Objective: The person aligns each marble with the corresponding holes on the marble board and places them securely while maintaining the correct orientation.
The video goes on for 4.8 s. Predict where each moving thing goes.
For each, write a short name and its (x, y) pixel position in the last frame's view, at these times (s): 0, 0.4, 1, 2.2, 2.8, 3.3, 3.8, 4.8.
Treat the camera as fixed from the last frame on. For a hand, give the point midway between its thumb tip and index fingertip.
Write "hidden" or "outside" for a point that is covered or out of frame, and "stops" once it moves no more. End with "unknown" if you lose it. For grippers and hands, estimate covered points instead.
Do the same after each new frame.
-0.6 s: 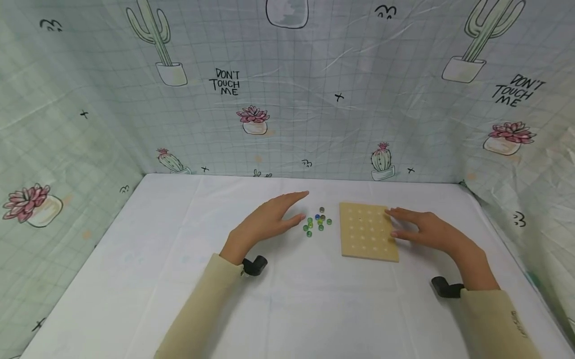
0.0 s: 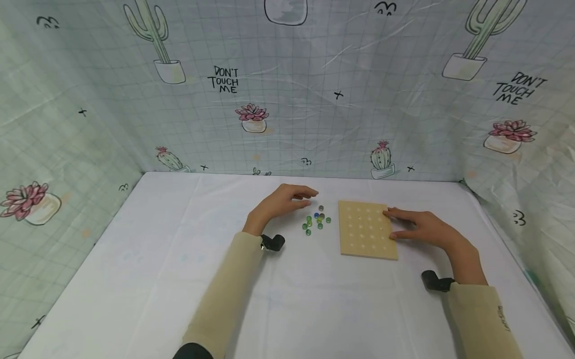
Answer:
dark brownish glass marble: (321, 207) (321, 207) (321, 208) (325, 206) (335, 194) (342, 202) (347, 206) (349, 206)
left hand: (312, 200) (316, 203) (320, 207) (325, 206) (334, 196) (340, 203) (346, 208) (348, 205)

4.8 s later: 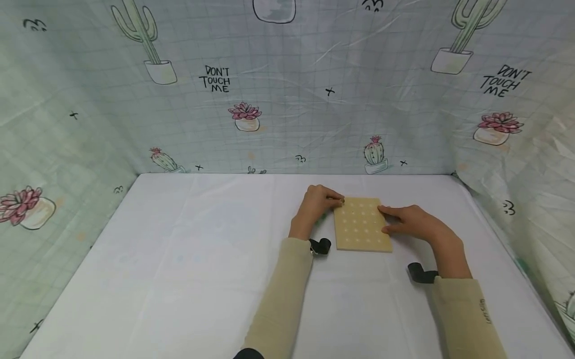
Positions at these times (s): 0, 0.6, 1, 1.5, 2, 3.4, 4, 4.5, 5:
left hand: (341, 201) (343, 202) (343, 199) (324, 199) (309, 208) (298, 220) (300, 222) (300, 223) (299, 218)

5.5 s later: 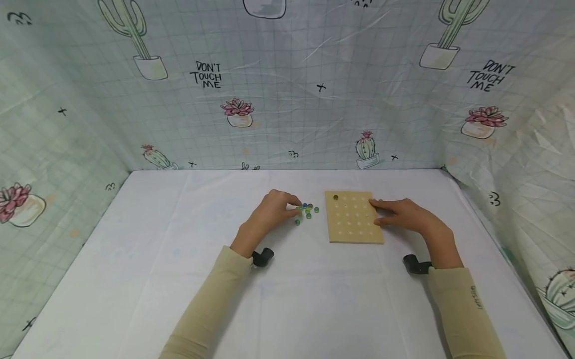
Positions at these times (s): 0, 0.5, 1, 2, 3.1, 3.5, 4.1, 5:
green glass marble: (301, 208) (305, 209) (311, 209) (336, 201) (345, 193) stops
left hand: (299, 210) (303, 210) (309, 211) (335, 204) (345, 194) (345, 197) (346, 196) (293, 199)

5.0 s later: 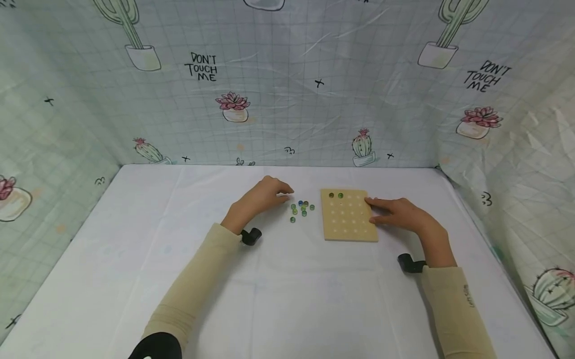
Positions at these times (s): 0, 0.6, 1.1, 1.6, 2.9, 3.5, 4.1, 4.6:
green glass marble: (293, 206) (293, 206) (294, 206) (294, 206) (296, 203) (301, 204) (308, 201) (315, 196)
left hand: (289, 197) (291, 206) (293, 208) (293, 208) (294, 205) (299, 207) (307, 203) (314, 199)

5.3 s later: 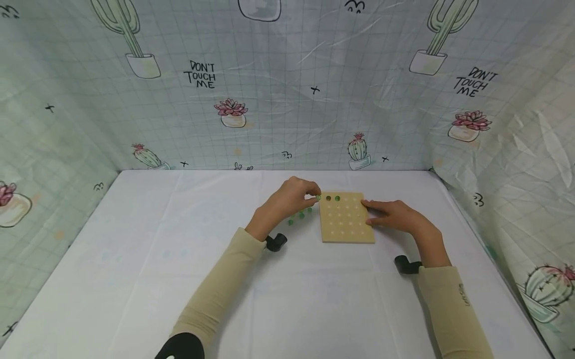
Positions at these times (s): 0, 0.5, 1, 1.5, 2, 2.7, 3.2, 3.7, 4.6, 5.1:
green glass marble: (319, 197) (323, 197) (333, 195) (337, 194) (338, 192) (347, 195) stops
left hand: (318, 200) (321, 200) (331, 197) (336, 194) (337, 193) (348, 192) (347, 196) (348, 197) (317, 182) (301, 190)

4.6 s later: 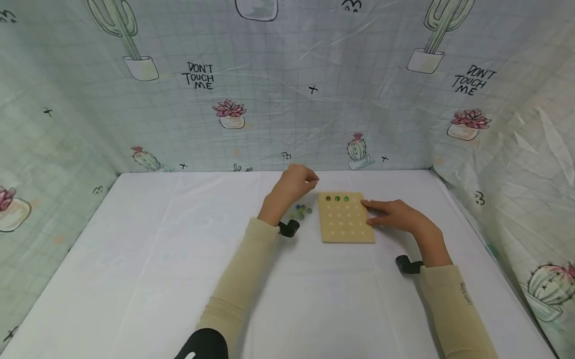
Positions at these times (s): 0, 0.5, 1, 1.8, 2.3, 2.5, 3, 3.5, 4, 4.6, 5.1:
dark olive glass marble: (303, 206) (303, 206) (303, 206) (303, 206) (304, 207) (304, 207) (304, 206) (306, 205) (318, 197) (322, 198) (327, 196)
left hand: (316, 182) (301, 190) (295, 201) (302, 208) (303, 209) (303, 209) (304, 208) (306, 206) (317, 201) (321, 202) (325, 197)

